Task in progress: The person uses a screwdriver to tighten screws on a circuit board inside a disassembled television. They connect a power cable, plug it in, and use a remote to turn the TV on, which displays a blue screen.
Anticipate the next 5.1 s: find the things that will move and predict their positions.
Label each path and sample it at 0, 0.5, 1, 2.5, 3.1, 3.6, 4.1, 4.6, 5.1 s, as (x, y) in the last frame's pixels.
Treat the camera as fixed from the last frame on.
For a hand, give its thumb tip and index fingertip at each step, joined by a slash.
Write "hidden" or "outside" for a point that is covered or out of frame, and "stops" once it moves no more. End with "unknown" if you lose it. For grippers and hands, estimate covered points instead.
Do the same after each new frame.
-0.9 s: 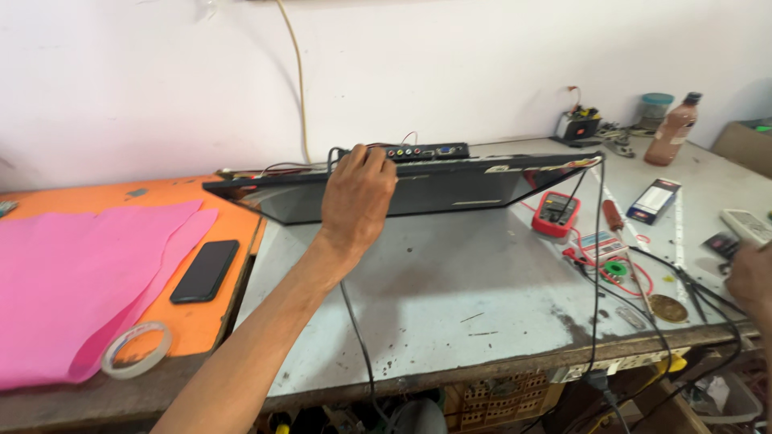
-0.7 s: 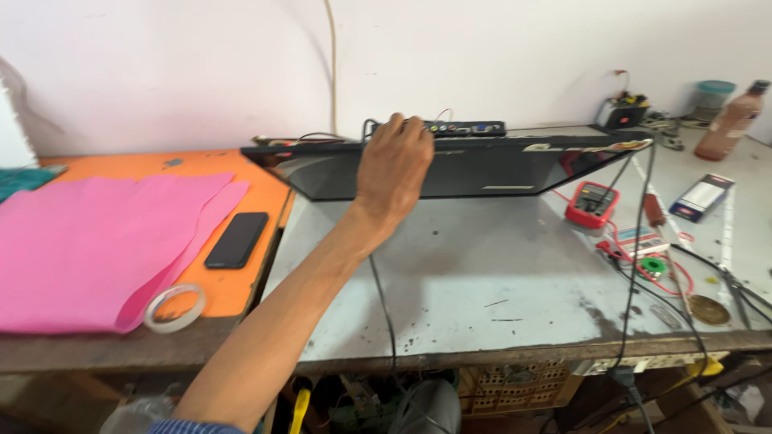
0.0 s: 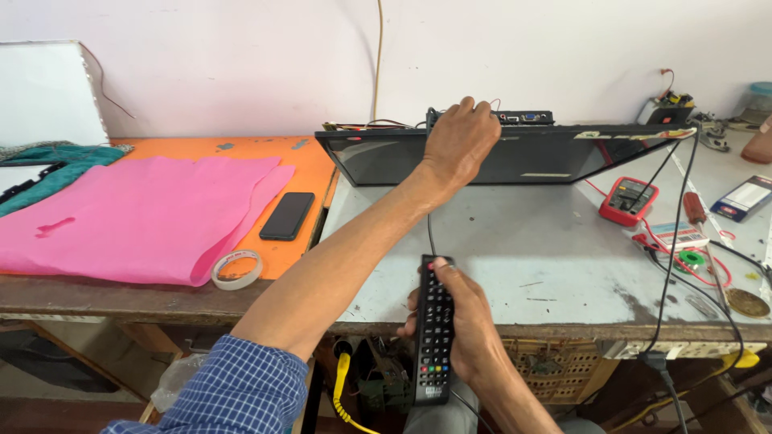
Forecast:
black flat-screen television: (495, 154) (494, 157) (488, 159) (474, 140) (493, 129) (491, 126) (493, 125) (480, 119) (472, 121)
black remote control: (434, 328) (362, 326) (348, 314) (556, 251) (553, 260) (582, 257) (590, 250) (581, 246) (581, 246)
left hand: (473, 142)/(477, 139) (471, 143)/(478, 137) (463, 145)/(468, 140) (471, 93)/(465, 99) (484, 65)/(476, 77) (480, 54)/(477, 71) (482, 52)/(475, 66) (475, 54)/(472, 64) (466, 68)/(466, 71)
right hand: (444, 261)/(422, 278) (365, 253)/(352, 265) (361, 238)/(339, 251) (510, 242)/(514, 219) (499, 249)/(514, 234) (530, 248)/(534, 239) (545, 249)/(546, 233) (527, 182)/(532, 153) (502, 73)/(505, 69)

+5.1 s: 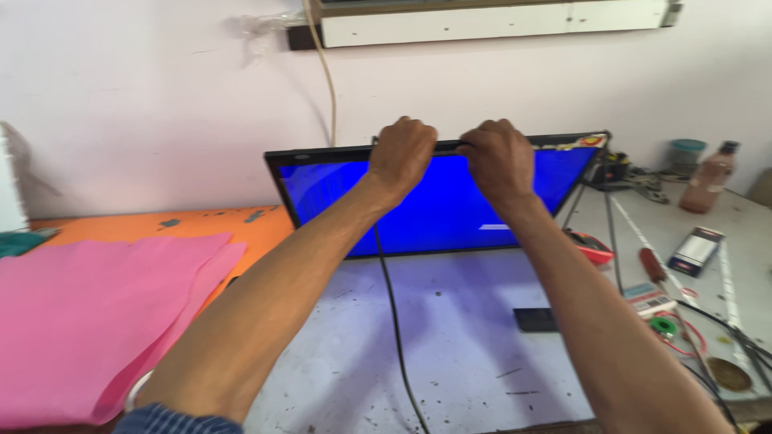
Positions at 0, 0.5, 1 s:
black flat-screen television: (434, 199) (429, 195) (418, 191)
left hand: (421, 144)/(422, 148) (368, 266)/(376, 259) (419, 305)/(427, 305)
right hand: (461, 148)/(464, 143) (456, 141)/(458, 140) (453, 139)/(450, 134)

